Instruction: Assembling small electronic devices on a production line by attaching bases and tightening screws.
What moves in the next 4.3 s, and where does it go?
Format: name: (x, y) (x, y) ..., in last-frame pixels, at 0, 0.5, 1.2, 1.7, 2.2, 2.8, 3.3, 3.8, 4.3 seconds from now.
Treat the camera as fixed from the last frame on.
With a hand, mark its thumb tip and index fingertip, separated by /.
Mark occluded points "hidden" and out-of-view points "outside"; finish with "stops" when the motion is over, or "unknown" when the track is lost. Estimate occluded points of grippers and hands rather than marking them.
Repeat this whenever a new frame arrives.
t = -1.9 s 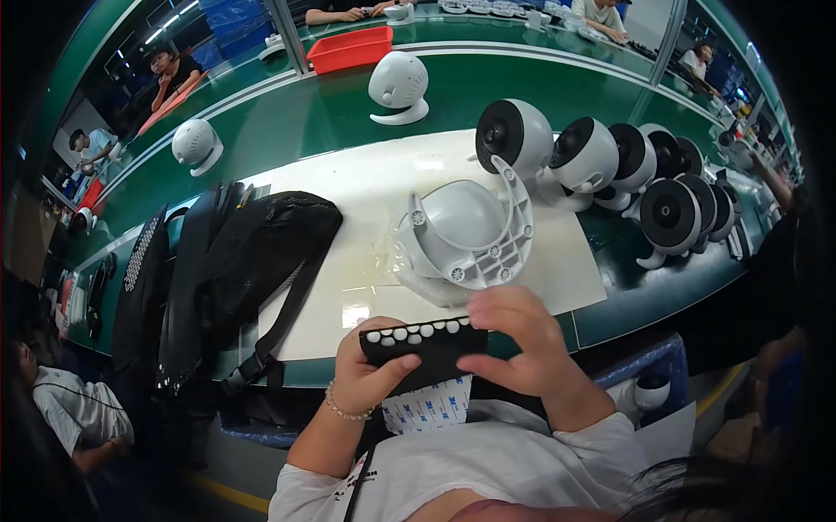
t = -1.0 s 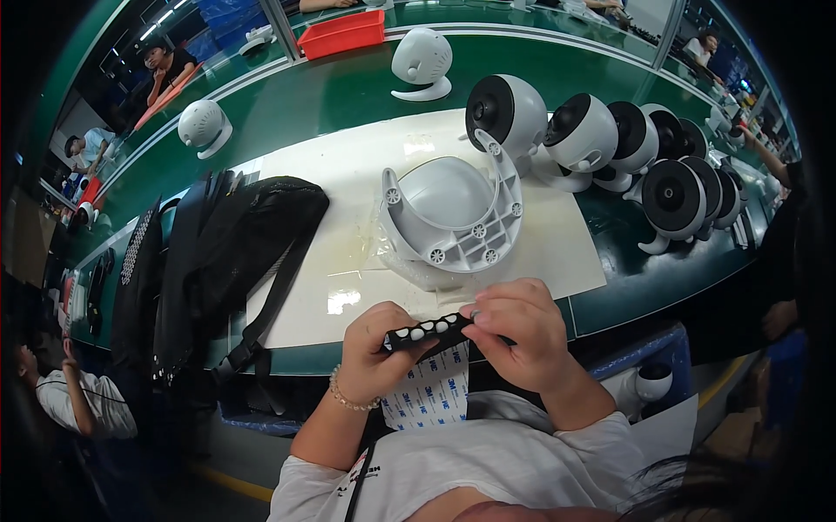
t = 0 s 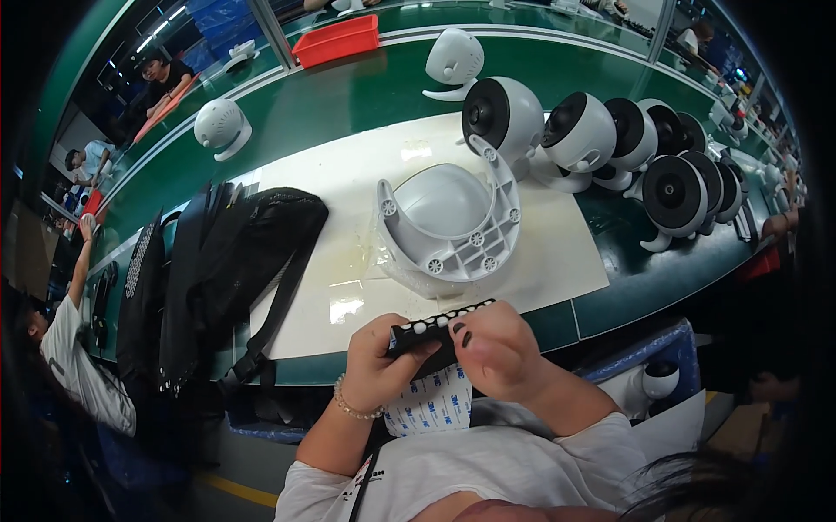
black adhesive pad sheet: (434, 337) (451, 340) (458, 320) (461, 315) (466, 315) (467, 315) (460, 318) (453, 320) (438, 329)
white round device with crescent base: (445, 215) (445, 215) (447, 219) (447, 216) (413, 234) (437, 222) (435, 218) (439, 217) (446, 219)
left hand: (433, 348)/(421, 342) (433, 352)/(432, 332) (439, 334)/(427, 318) (444, 330)/(430, 316) (451, 331)/(437, 315) (448, 330)/(436, 314) (451, 326)/(433, 307) (446, 326)/(432, 310) (443, 332)/(425, 322)
right hand: (451, 352)/(456, 347) (522, 191)/(554, 116) (510, 197)/(487, 149) (514, 169)/(542, 79) (413, 216)/(399, 136) (445, 241)/(416, 183) (448, 273)/(451, 265) (451, 294)/(446, 262) (445, 341)/(450, 333)

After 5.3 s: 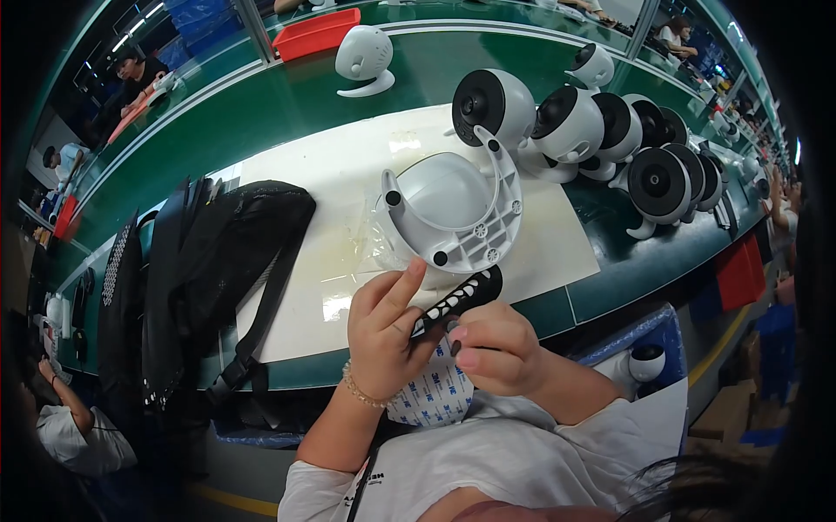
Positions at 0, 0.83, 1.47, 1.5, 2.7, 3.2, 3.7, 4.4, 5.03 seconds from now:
black adhesive pad sheet: (456, 304) (451, 309) (456, 301) (456, 301) (449, 312) (441, 336) (462, 313) (460, 315) (449, 308)
white round device with crescent base: (364, 57) (364, 57) (364, 57) (364, 57) (364, 57) (474, 56) (405, 49) (362, 127) (362, 127)
left hand: (436, 324)/(418, 318) (446, 318)/(420, 317) (443, 317)/(415, 321) (443, 318)/(415, 321) (431, 329)/(412, 323) (428, 346)/(417, 327) (440, 345)/(423, 328) (435, 334)/(421, 319) (439, 320)/(416, 313)
right hand: (453, 350)/(455, 350) (495, 277)/(469, 249) (523, 218)/(554, 161) (523, 217)/(553, 161) (551, 137)/(574, 79) (461, 30)/(497, 15) (418, 27)/outside (544, 151)/(546, 138) (495, 286)/(493, 271)

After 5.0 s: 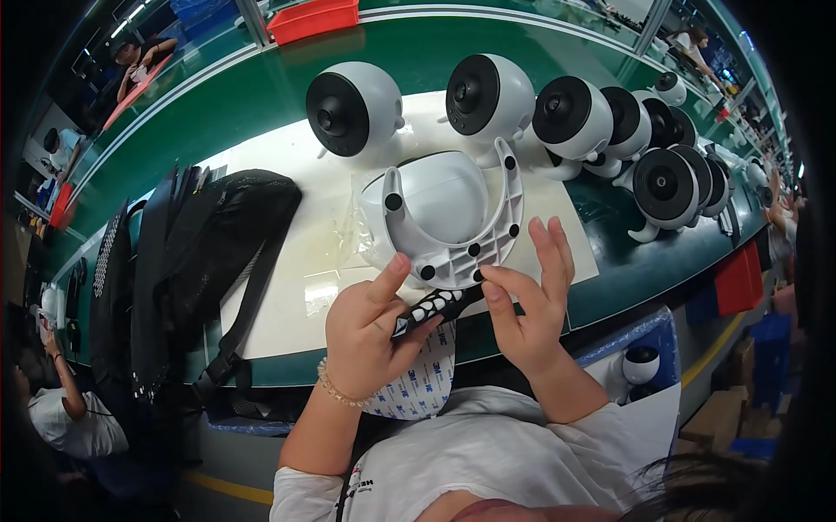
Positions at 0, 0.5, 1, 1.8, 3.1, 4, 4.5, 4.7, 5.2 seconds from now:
black adhesive pad sheet: (438, 308) (434, 305) (394, 333) (360, 335) (360, 348) (407, 344) (416, 338) (412, 340) (414, 351)
white round device with crescent base: (447, 211) (446, 209) (441, 178) (403, 48) (506, 38) stops
white round device with crescent base: (354, 110) (354, 110) (354, 110) (354, 110) (441, 211) (435, 207) stops
left hand: (427, 319)/(403, 313) (427, 315)/(400, 317) (380, 347)/(358, 333) (351, 358)/(332, 341) (352, 360)/(341, 329) (411, 360)/(394, 313) (404, 350)/(392, 345) (397, 352)/(394, 346) (406, 359)/(402, 349)
right hand: (488, 287)/(486, 272) (471, 275)/(542, 189) (505, 156)/(496, 138) (387, 87)/(395, 86) (493, 132)/(485, 161) (455, 351)/(476, 303) (476, 334)/(489, 322) (456, 340)/(469, 324) (465, 340)/(488, 285)

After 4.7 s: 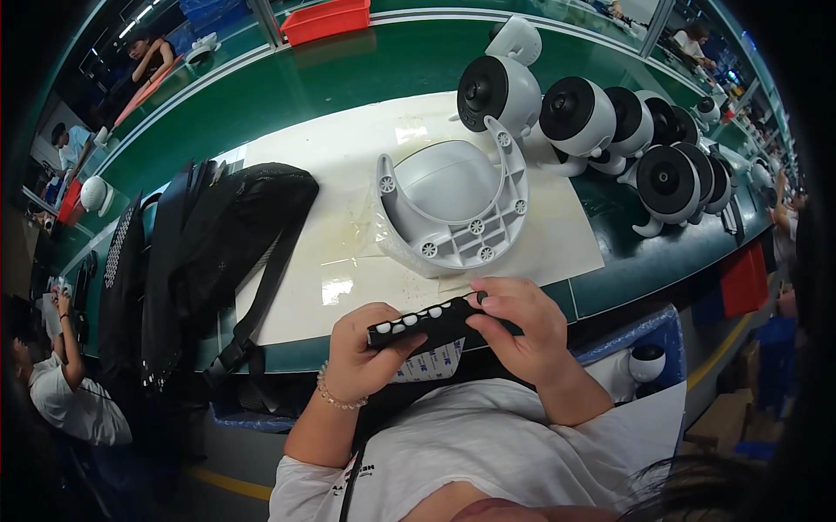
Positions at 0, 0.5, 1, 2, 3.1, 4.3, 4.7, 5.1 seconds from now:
black adhesive pad sheet: (426, 325) (428, 335) (443, 327) (454, 304) (458, 303) stops
left hand: (410, 339)/(408, 333) (419, 345)/(416, 334) (428, 347)/(433, 324) (433, 317)/(426, 300) (439, 312)/(433, 293) (440, 319)/(439, 296) (445, 312)/(430, 297) (450, 311)/(429, 303)
right hand: (469, 325)/(482, 307) (478, 324)/(500, 268) (528, 214)/(588, 138) (569, 140)/(586, 55) (543, 146)/(596, 53) (461, 235)/(450, 198) (457, 250)/(459, 245) (459, 255)/(462, 247)

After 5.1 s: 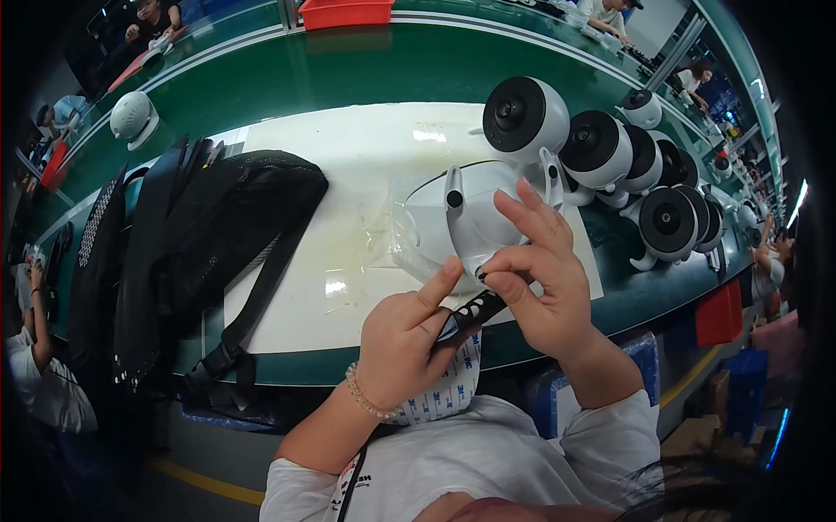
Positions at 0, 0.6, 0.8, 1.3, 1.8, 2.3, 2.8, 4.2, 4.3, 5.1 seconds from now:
white round device with crescent base: (489, 213) (487, 212) (487, 212) (479, 215) (471, 216) (469, 217) (472, 218) (460, 217) (461, 218) (455, 211)
left hand: (462, 330)/(443, 322) (461, 328)/(449, 316) (457, 331)/(440, 323) (461, 338)/(446, 317) (458, 341)/(447, 325) (451, 337)/(439, 327) (456, 333)/(440, 325) (453, 329)/(436, 318) (453, 329)/(436, 314) (448, 321)/(428, 314)
right hand: (491, 279)/(491, 271) (493, 293)/(486, 268) (484, 333)/(481, 308) (498, 330)/(520, 319) (505, 331)/(551, 324) (503, 327)/(527, 317) (527, 262)/(590, 195) (556, 243)/(595, 199) (555, 245)/(593, 202) (558, 276)/(570, 240)

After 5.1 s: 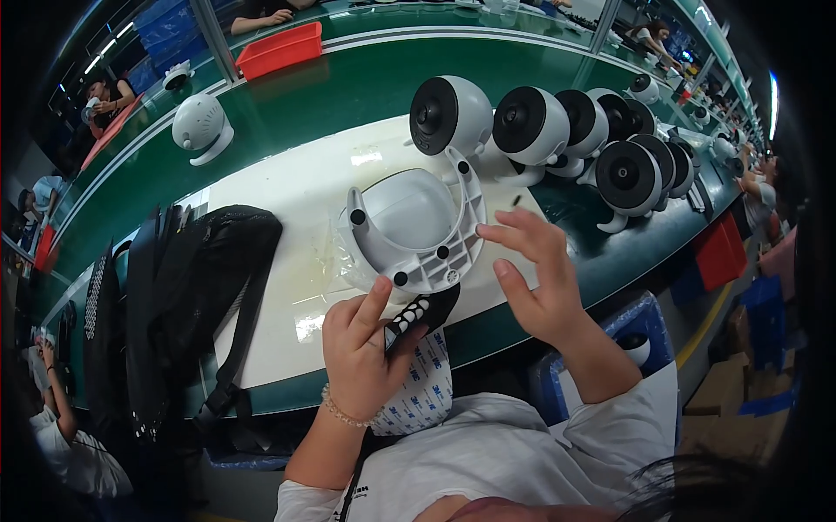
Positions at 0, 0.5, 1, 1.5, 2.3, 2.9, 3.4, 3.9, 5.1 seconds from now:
black adhesive pad sheet: (421, 317) (423, 315) (424, 318) (353, 334) (323, 345) (309, 351) (373, 346) (378, 327) (410, 343)
white round device with crescent base: (411, 222) (418, 221) (422, 222) (379, 198) (402, 71) stops
white round device with crescent base: (201, 125) (201, 125) (201, 125) (201, 125) (279, 90) (348, 161) (403, 210) stops
left hand: (412, 329)/(389, 325) (416, 330)/(392, 325) (414, 330)/(394, 322) (351, 353)/(332, 335) (322, 367)/(304, 348) (303, 368)/(291, 357) (366, 364)/(345, 336) (382, 337)/(363, 325) (392, 350)/(386, 343)
right hand: (505, 263)/(502, 226) (464, 276)/(467, 273) (464, 273)/(481, 231) (377, 179)/(382, 177) (275, 148)/(284, 137) (388, 95)/(384, 113) (449, 227)/(466, 154) (443, 315)/(431, 278) (447, 322)/(428, 264)

